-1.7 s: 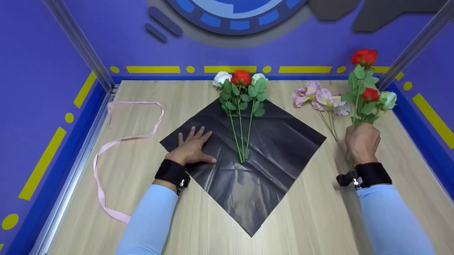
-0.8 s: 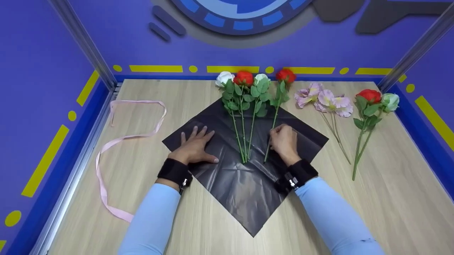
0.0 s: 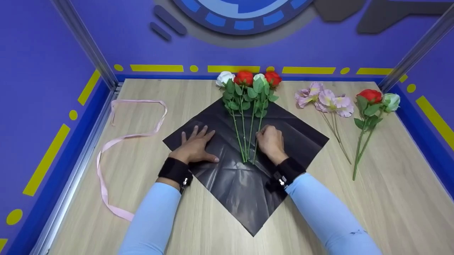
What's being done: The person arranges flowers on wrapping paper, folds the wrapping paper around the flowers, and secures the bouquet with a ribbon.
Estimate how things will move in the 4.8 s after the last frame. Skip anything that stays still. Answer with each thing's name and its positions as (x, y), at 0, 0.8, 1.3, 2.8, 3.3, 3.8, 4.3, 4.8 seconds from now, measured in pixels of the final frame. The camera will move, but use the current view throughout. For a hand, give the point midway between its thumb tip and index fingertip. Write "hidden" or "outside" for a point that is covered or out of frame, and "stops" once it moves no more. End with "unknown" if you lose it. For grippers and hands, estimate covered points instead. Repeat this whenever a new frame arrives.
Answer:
pink flower with thin stem: (334, 119) (334, 119) (334, 119) (334, 119) (346, 112) (349, 102) (294, 90) (255, 95)
right hand: (261, 137) (262, 136) (288, 141) (352, 143) (348, 136) (348, 127) (301, 116) (258, 117)

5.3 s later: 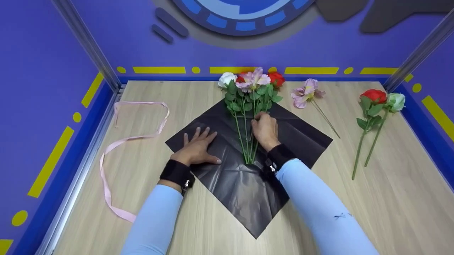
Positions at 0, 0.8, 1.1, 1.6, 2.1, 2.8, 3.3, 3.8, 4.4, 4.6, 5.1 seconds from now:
red rose with leafy stem: (366, 127) (366, 127) (366, 127) (366, 127) (366, 127) (366, 127) (366, 127) (370, 126) (328, 95) (299, 88) (255, 86)
right hand: (256, 122) (256, 126) (262, 128) (289, 131) (314, 133) (350, 137) (362, 153) (360, 156) (322, 128) (299, 125) (260, 122)

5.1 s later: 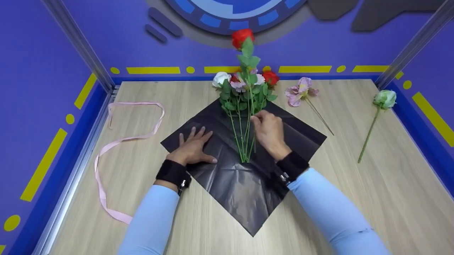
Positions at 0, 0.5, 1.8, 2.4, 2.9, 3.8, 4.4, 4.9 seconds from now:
red rose with leafy stem: (250, 85) (236, 95) (237, 108) stops
right hand: (255, 120) (242, 124) (244, 136) (244, 135) (250, 134) (316, 134) (363, 140) (364, 147)

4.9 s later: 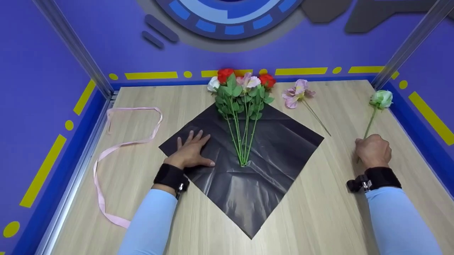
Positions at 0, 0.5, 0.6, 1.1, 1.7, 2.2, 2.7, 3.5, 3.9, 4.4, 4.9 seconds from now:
pale green rose: (370, 124) (368, 124) (367, 121) (323, 89) (253, 100) (244, 107) stops
right hand: (362, 147) (364, 149) (362, 147) (318, 125) (257, 128) (247, 135) (248, 136) (256, 135) (271, 135) (290, 132) (316, 129)

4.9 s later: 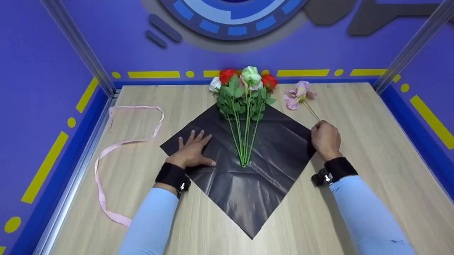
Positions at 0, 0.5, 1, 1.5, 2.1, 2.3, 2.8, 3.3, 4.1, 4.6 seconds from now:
pink flower with thin stem: (309, 106) (308, 106) (307, 104) (282, 83) (239, 91) stops
right hand: (317, 131) (325, 131) (324, 131) (286, 115) (245, 118) (246, 121) (245, 122) (246, 121) (267, 137) (289, 162)

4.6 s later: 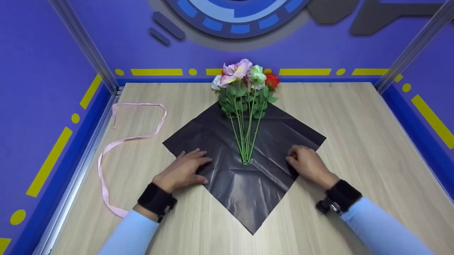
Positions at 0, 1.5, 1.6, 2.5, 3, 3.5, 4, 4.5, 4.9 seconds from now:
black wrapping paper: (245, 156) (245, 156) (245, 155) (245, 150) (245, 141) stops
left hand: (211, 172) (213, 172) (212, 171) (208, 172) (207, 162) (206, 161) (205, 165) (201, 164) (196, 164)
right hand: (290, 159) (292, 178) (291, 177) (292, 168) (294, 164) stops

